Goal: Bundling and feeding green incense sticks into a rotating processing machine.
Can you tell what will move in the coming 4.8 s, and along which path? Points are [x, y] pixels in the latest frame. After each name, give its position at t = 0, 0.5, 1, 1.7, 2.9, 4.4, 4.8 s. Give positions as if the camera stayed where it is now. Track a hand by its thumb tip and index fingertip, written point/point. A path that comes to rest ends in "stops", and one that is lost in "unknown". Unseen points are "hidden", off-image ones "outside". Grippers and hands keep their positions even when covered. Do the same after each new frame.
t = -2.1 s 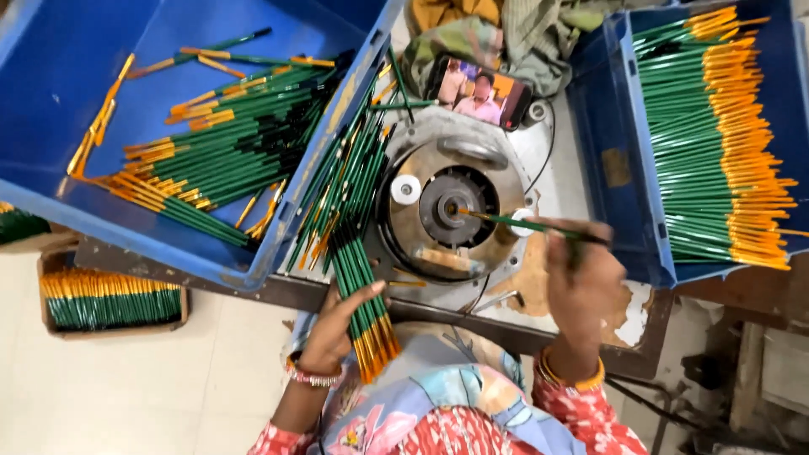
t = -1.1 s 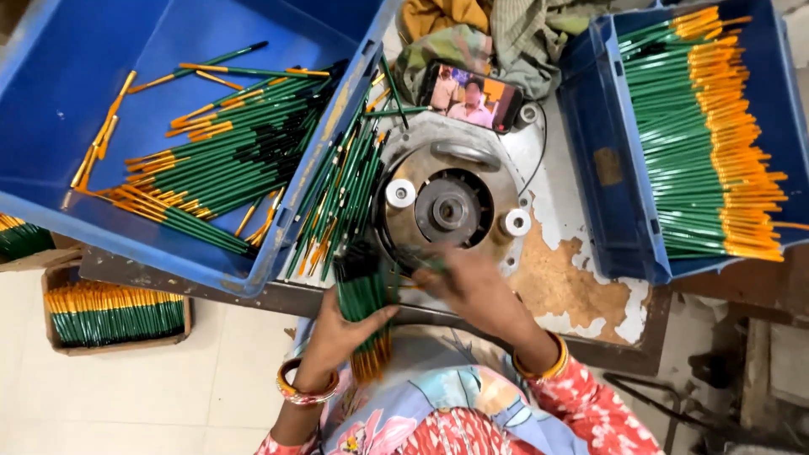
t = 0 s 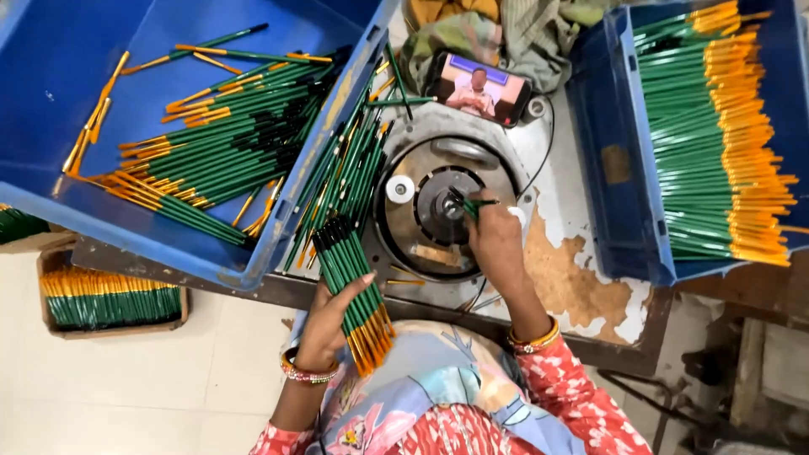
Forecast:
bundle of green sticks with orange tips: [353, 297] [376, 302] [362, 297] [359, 299] [352, 299] [362, 299] [331, 302]
small bunch of green sticks: [470, 206] [459, 267] [476, 209] [499, 224] [474, 205] [545, 225] [420, 220]
left hand: [367, 280]/[362, 269] [404, 308]/[396, 282] [379, 282]/[373, 262] [378, 284]/[369, 273] [373, 282]/[364, 271] [372, 284]/[366, 269] [353, 293]/[352, 281]
right hand: [467, 211]/[471, 199] [466, 265]/[462, 254] [477, 215]/[475, 196] [474, 222]/[479, 211] [475, 219]/[483, 192] [527, 227]/[531, 217] [408, 237]/[418, 221]

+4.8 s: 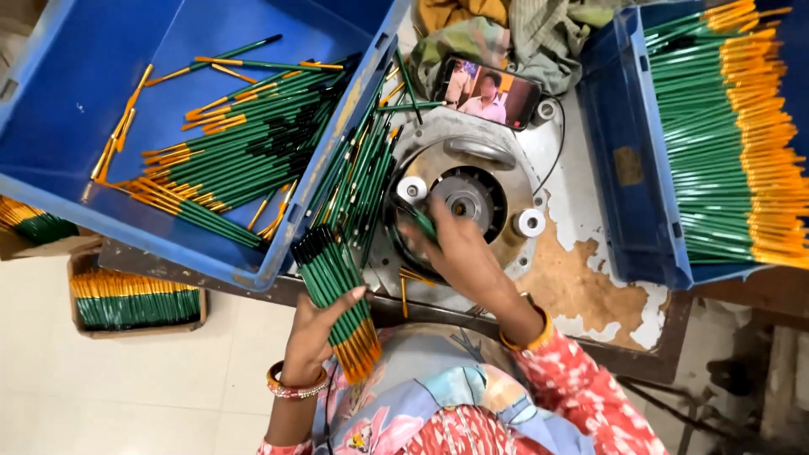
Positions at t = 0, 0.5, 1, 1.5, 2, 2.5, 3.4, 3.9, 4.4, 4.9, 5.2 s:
bundle of green sticks with orange tips: [338, 303] [367, 310] [370, 318] [358, 300] [374, 307] [368, 298] [379, 314] [369, 301] [360, 305] [366, 301] [369, 303]
small bunch of green sticks: [421, 221] [536, 220] [481, 202] [472, 202] [528, 242] [479, 208] [493, 261] [481, 209] [474, 210] [560, 221] [483, 215]
left hand: [358, 294]/[358, 283] [391, 308]/[392, 295] [388, 309]/[393, 285] [374, 287]/[371, 272] [397, 298]/[391, 272] [385, 283]/[383, 263] [406, 308]/[400, 280] [384, 283]/[381, 262] [375, 289]/[375, 275] [383, 283]/[378, 274] [381, 285]/[377, 280]
right hand: [409, 238]/[419, 222] [514, 231]/[512, 225] [480, 212]/[485, 190] [474, 211]/[476, 192] [507, 246]/[501, 239] [482, 222]/[480, 200] [475, 263]/[474, 252] [480, 220]/[481, 196] [477, 223]/[480, 197] [528, 218]/[536, 208] [490, 225]/[490, 204]

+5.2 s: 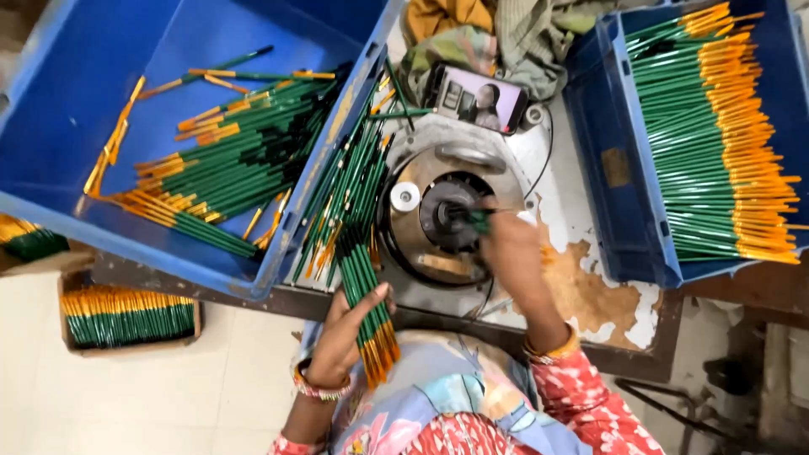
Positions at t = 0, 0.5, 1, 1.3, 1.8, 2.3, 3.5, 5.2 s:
bundle of green sticks with orange tips: [368, 310] [359, 309] [385, 307] [365, 308] [359, 305] [367, 308] [361, 311] [191, 102]
small bunch of green sticks: [479, 221] [465, 219] [436, 289] [573, 235] [472, 219] [457, 276] [471, 216] hidden
left hand: [379, 291]/[376, 287] [371, 290]/[369, 280] [412, 319]/[405, 289] [383, 298]/[378, 275] [373, 287]/[368, 276] [396, 312]/[388, 300] [379, 295]/[374, 279] [179, 122]/[170, 77]
right hand: [486, 232]/[486, 211] [468, 226]/[477, 203] [432, 299]/[439, 279] [535, 215]/[549, 213] [470, 229]/[477, 205] [438, 267]/[448, 250] [475, 224]/[480, 203] unknown

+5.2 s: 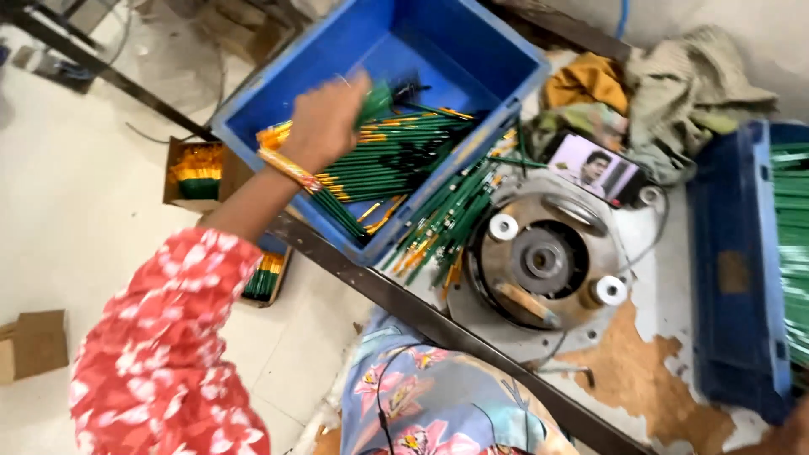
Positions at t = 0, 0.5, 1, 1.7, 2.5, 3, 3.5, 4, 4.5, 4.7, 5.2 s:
bundle of green sticks with orange tips: [363, 107] [345, 186] [368, 103] [381, 142] [353, 150] [331, 133] [324, 143] [305, 139] [385, 122] [360, 129] [337, 163]
left hand: [348, 120]/[358, 87] [368, 193]/[374, 180] [392, 126]/[399, 94] [421, 122]/[417, 104] [391, 157]/[386, 120] [370, 156]/[378, 113] [366, 148]/[376, 131] [353, 151]/[357, 122] [399, 139]/[393, 101] [387, 132]/[371, 101] [362, 143]/[335, 124]

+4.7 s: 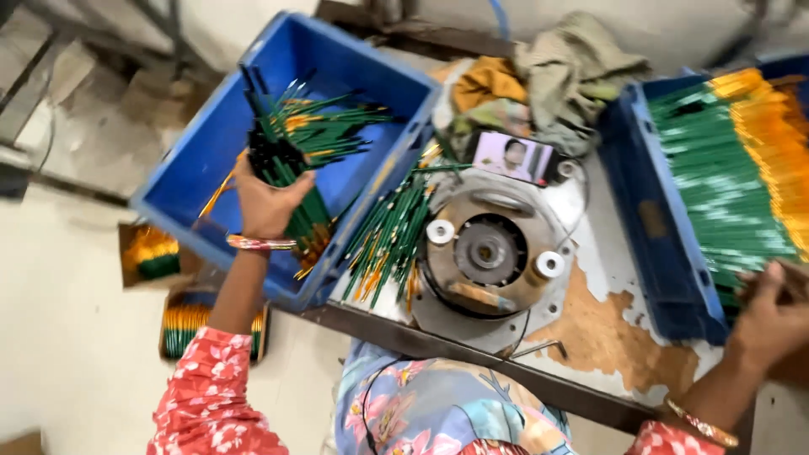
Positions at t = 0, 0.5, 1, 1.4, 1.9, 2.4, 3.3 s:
bundle of green sticks with orange tips: [284, 177] [274, 213] [285, 204] [253, 202] [274, 216] [321, 255] [341, 268]
left hand: [311, 173]/[289, 149] [293, 189]/[262, 178] [309, 195]/[285, 180] [225, 164]/[220, 169] [221, 172]/[237, 173] [275, 195]/[297, 178] [301, 201]/[325, 191]
right hand: [769, 276]/[767, 273] [765, 275]/[766, 272] [762, 268]/[765, 270] [756, 279]/[759, 277] [751, 269]/[748, 266] [431, 272]/[433, 247] [420, 311]/[411, 297]

